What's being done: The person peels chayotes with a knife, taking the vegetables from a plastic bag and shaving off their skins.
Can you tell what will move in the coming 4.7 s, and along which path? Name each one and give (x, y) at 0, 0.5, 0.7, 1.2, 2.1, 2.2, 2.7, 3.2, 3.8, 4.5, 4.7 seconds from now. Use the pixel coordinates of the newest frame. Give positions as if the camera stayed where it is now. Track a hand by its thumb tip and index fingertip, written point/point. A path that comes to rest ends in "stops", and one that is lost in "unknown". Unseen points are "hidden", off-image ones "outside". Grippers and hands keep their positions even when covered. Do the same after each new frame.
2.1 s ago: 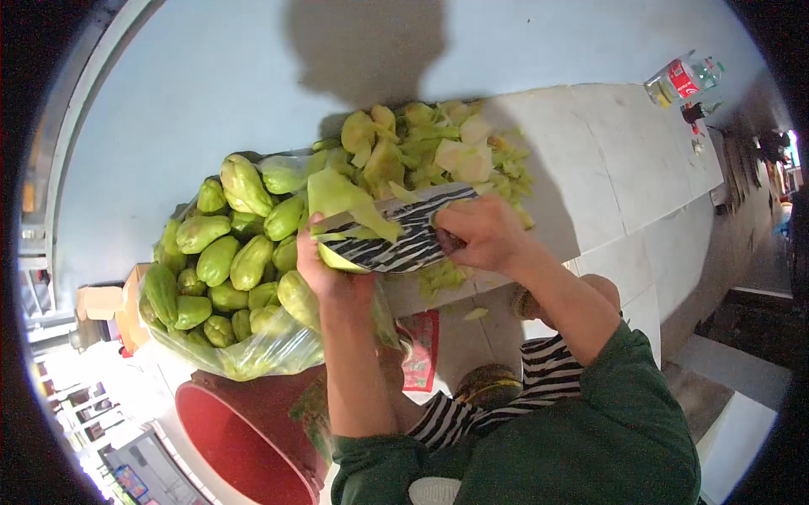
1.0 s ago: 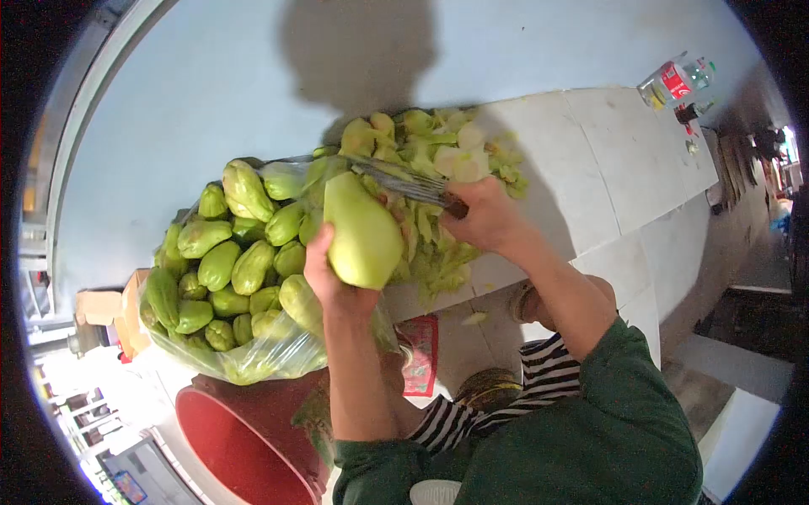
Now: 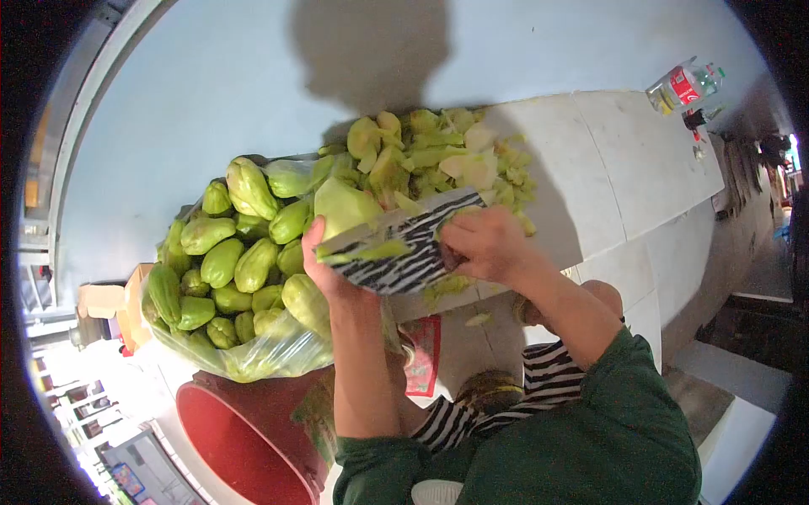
striped cleaver knife: (402, 246) (411, 221) (400, 263) (403, 244) (412, 211) (414, 214) (406, 228) (398, 258) (410, 231) (412, 228) (405, 236)
large pale green chayote: (346, 212) (348, 233) (351, 218) (341, 217) (372, 253) (371, 254) (330, 226) (357, 212) (346, 221) (338, 227) (352, 224)
left hand: (312, 220)/(346, 192) (317, 221)/(346, 191) (316, 223)/(347, 194) (309, 224)/(340, 189) (334, 245)/(357, 202) (346, 243)/(365, 191) (297, 221)/(330, 191) (317, 213)/(359, 190) (314, 217)/(351, 188) (300, 219)/(331, 185) (317, 224)/(350, 195)
right hand: (454, 260)/(459, 245) (451, 246)/(455, 227) (451, 273)/(454, 254) (457, 251)/(458, 243) (453, 245)/(455, 226) (455, 234)/(456, 216) (450, 252)/(452, 232) (444, 273)/(445, 249) (450, 256)/(451, 234) (455, 251)/(458, 238) (451, 258)/(452, 238)

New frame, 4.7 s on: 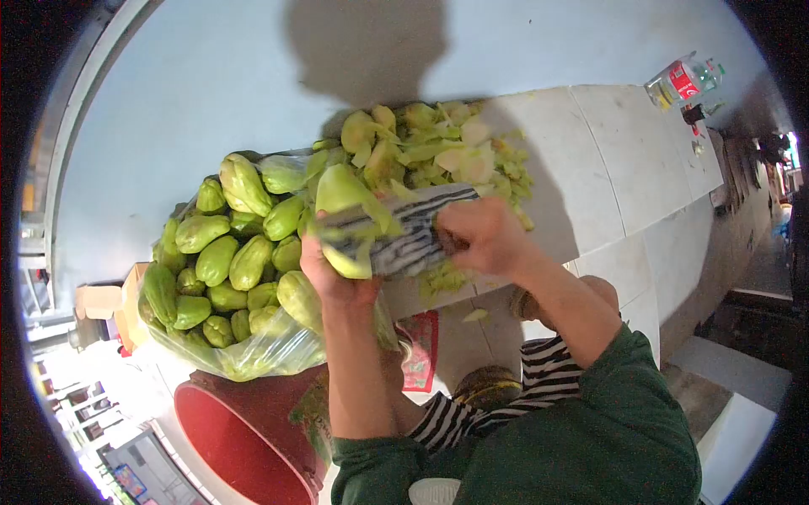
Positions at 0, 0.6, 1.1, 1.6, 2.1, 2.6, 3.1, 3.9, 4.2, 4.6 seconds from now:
striped cleaver knife: (399, 232) (406, 226) (411, 185) (396, 253) (411, 213) (408, 215) (411, 211) (405, 213) (398, 252) (395, 249)
large pale green chayote: (345, 220) (343, 236) (347, 226) (348, 208) (340, 231) (342, 233) (345, 234) (333, 228) (331, 216) (333, 212)
left hand: (310, 221)/(343, 191) (306, 231)/(336, 192) (304, 218)/(337, 181) (314, 206)/(351, 186) (299, 212)/(334, 183) (306, 210)/(334, 187) (304, 212)/(343, 187) (291, 209)/(328, 171) (293, 205)/(334, 171) (296, 208)/(336, 174)
right hand: (447, 254)/(447, 233) (452, 250)/(458, 235) (451, 224)/(454, 209) (442, 274)/(445, 247) (457, 229)/(459, 215) (446, 238)/(452, 226) (455, 229)/(460, 219) (451, 237)/(454, 216) (448, 260)/(453, 248) (444, 270)/(446, 244)

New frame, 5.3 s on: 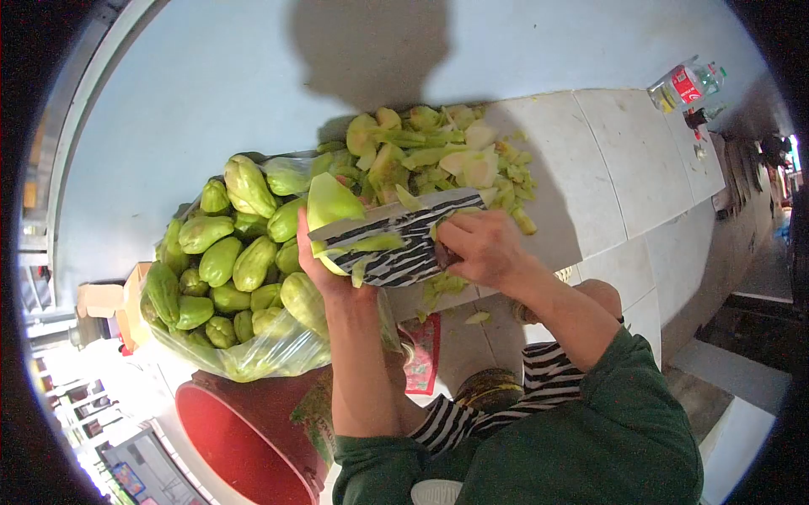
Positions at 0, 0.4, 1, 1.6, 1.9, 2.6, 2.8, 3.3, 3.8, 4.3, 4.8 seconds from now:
striped cleaver knife: (399, 242) (396, 242) (407, 226) (416, 191) (417, 185) (473, 185) (476, 184) (470, 175) (467, 175) (462, 172) (430, 184)
large pale green chayote: (335, 215) (334, 225) (341, 234) (353, 240) (341, 228) (435, 239) (442, 233) (374, 213) (407, 223) (415, 229) (320, 212)
left hand: (300, 214)/(330, 185) (298, 217)/(330, 182) (301, 216)/(333, 176) (299, 216)/(342, 175) (295, 216)/(330, 179) (436, 260)/(433, 167) (443, 254)/(434, 163) (378, 218)/(358, 155) (414, 244)/(387, 153) (419, 255)/(403, 156) (273, 204)/(303, 183)
right hand: (449, 260)/(451, 244) (445, 264)/(451, 243) (453, 258)/(459, 241) (445, 233)/(450, 217) (451, 222)/(462, 207) (469, 240)/(463, 216) (470, 243)/(465, 222) (499, 210)/(492, 193) (496, 207)/(489, 191) (489, 206)/(486, 192) (462, 220)/(467, 193)

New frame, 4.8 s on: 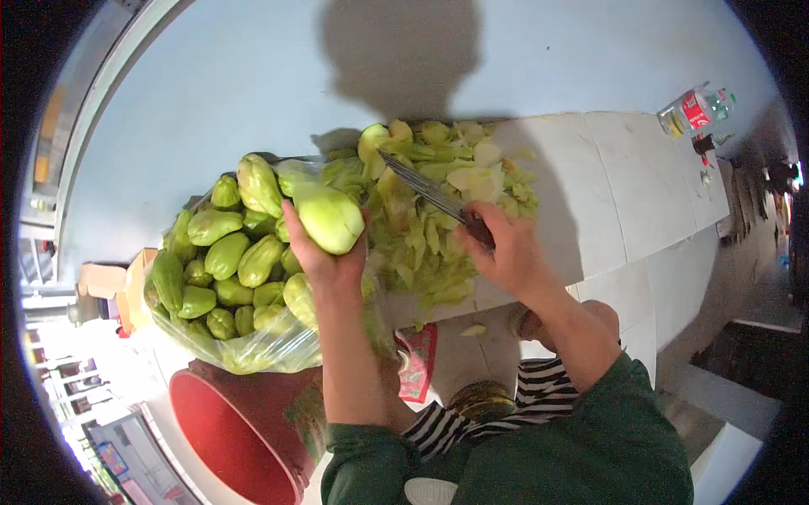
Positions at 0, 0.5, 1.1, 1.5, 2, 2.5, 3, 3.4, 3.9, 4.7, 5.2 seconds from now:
striped cleaver knife: (436, 198) (389, 248) (386, 252) (392, 251) (391, 251) (405, 239) (439, 216) (435, 205) (448, 200) (423, 196) (404, 266)
large pale green chayote: (329, 217) (335, 223) (339, 228) (350, 228) (346, 228) (344, 229) (370, 235) (374, 230) (385, 221) (386, 229) (392, 224)
left hand: (284, 206)/(315, 188) (296, 212)/(317, 194) (300, 212)/(321, 196) (305, 212)/(333, 194) (306, 211)/(327, 195) (299, 210)/(320, 191) (348, 239)/(356, 203) (355, 234)/(358, 198) (353, 233)/(361, 195) (365, 230)/(369, 204) (364, 219)/(368, 197)
right hand: (464, 235)/(471, 209) (415, 282)/(423, 258) (410, 284)/(421, 264) (409, 290)/(423, 271) (410, 284)/(423, 270) (414, 280)/(428, 265) (447, 252)/(466, 271) (443, 239)/(460, 277) (434, 251)/(445, 263) (425, 257)/(430, 262) (420, 258)/(429, 253)

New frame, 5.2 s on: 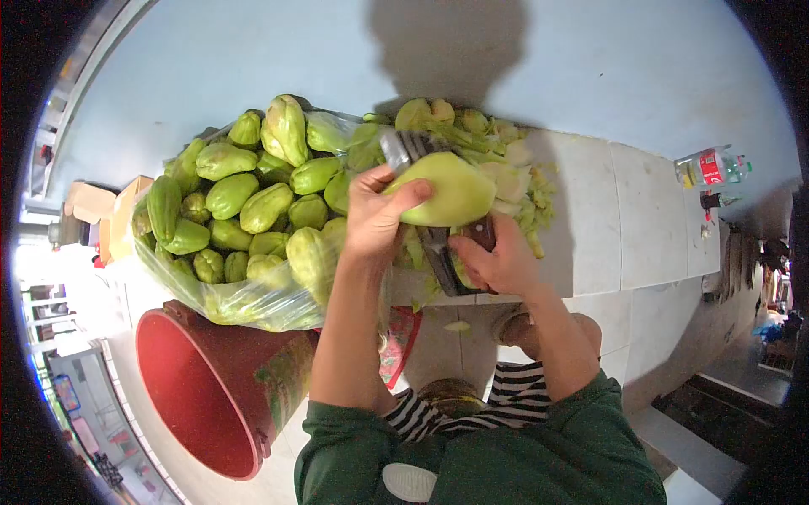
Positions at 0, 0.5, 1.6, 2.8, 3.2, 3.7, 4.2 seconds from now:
striped cleaver knife: (436, 237) (436, 231) (435, 229) (473, 195) (504, 169) (502, 155) (450, 196)
large pale green chayote: (442, 191) (447, 183) (446, 182) (390, 162) (355, 168) (373, 165) (373, 169)
peeled chayote half: hidden hidden hidden (516, 148) (495, 136) (478, 160) (478, 160)
left hand: (419, 177)/(420, 160) (427, 175)/(428, 164) (423, 172)/(410, 155) (373, 171)/(363, 143) (330, 152)/(360, 131) (331, 147)/(371, 127) (330, 147)/(370, 124)
right hand: (456, 233)/(463, 230) (451, 244)/(461, 231) (447, 242)/(454, 226) (492, 174)/(496, 183) (496, 173)/(503, 176) (514, 164)/(517, 181) (475, 204)/(479, 222)

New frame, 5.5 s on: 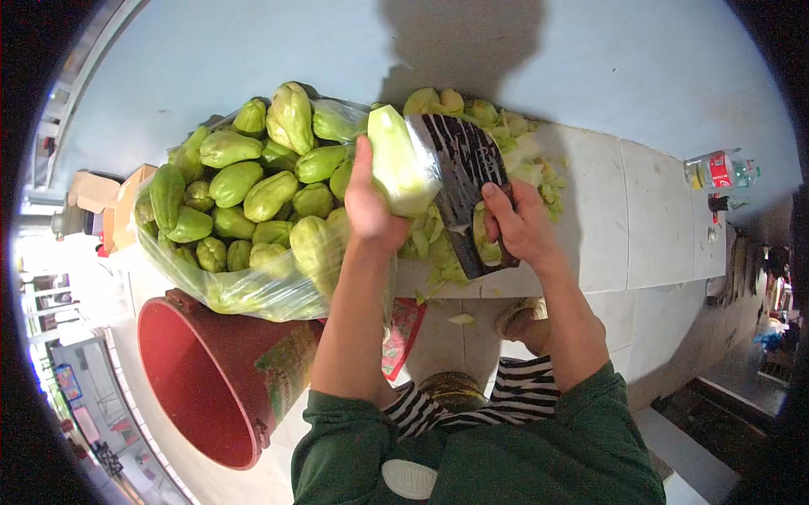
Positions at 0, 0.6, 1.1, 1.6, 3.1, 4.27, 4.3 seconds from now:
striped cleaver knife: (464, 181) (467, 166) (467, 167) (463, 170) (397, 227) (407, 204) (407, 204)
large pale green chayote: (401, 162) (423, 171) (426, 175) (422, 179) (366, 168) (410, 169) (410, 169)
left hand: (358, 142)/(396, 126) (383, 146)/(415, 141) (387, 144)/(428, 135) (384, 137)/(426, 132) (308, 173)/(352, 132) (355, 162)/(398, 137) (357, 160)/(398, 136)
right hand: (485, 187)/(490, 211) (484, 180)/(482, 206) (483, 180)/(487, 207) (480, 187)/(487, 203) (436, 264)/(438, 244) (442, 252)/(445, 238) (442, 252)/(445, 238)

